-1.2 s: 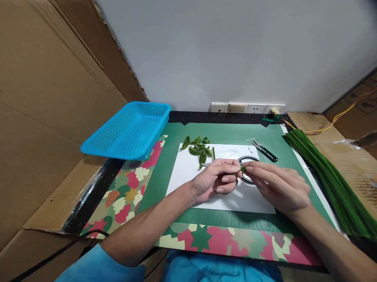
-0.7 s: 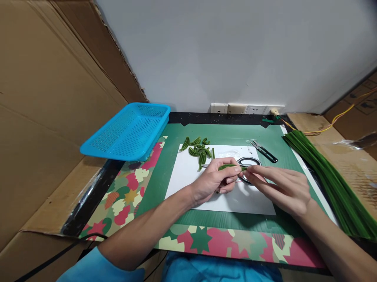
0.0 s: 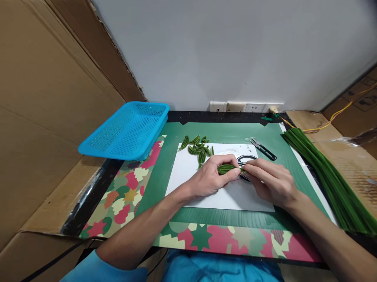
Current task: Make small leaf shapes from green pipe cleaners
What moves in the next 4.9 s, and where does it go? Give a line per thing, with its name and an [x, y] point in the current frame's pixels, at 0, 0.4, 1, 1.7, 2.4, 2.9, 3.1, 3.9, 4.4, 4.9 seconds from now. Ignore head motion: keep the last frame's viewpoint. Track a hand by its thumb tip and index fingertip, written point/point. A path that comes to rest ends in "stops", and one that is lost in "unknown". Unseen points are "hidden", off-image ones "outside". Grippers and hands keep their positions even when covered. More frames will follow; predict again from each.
green pipe cleaner leaf: [228, 168] [228, 170] [229, 165] [229, 166] [231, 168] [240, 169] [234, 172] [237, 170] [231, 168] [231, 172]
left hand: [244, 174]/[236, 175] [241, 172]/[238, 177] [242, 165]/[235, 173] [243, 167]/[239, 171] [240, 168]/[239, 172] [240, 173]/[242, 178] [249, 171]/[242, 176] [238, 174]/[238, 177] [243, 168]/[241, 172] [246, 172]/[243, 177]
right hand: [247, 172]/[241, 171] [242, 170]/[243, 176] [249, 167]/[242, 167] [247, 166]/[248, 174] [244, 160]/[251, 172] [246, 163]/[251, 174] [253, 171]/[256, 181] [241, 162]/[254, 178] [245, 161]/[251, 177] [243, 167]/[252, 184]

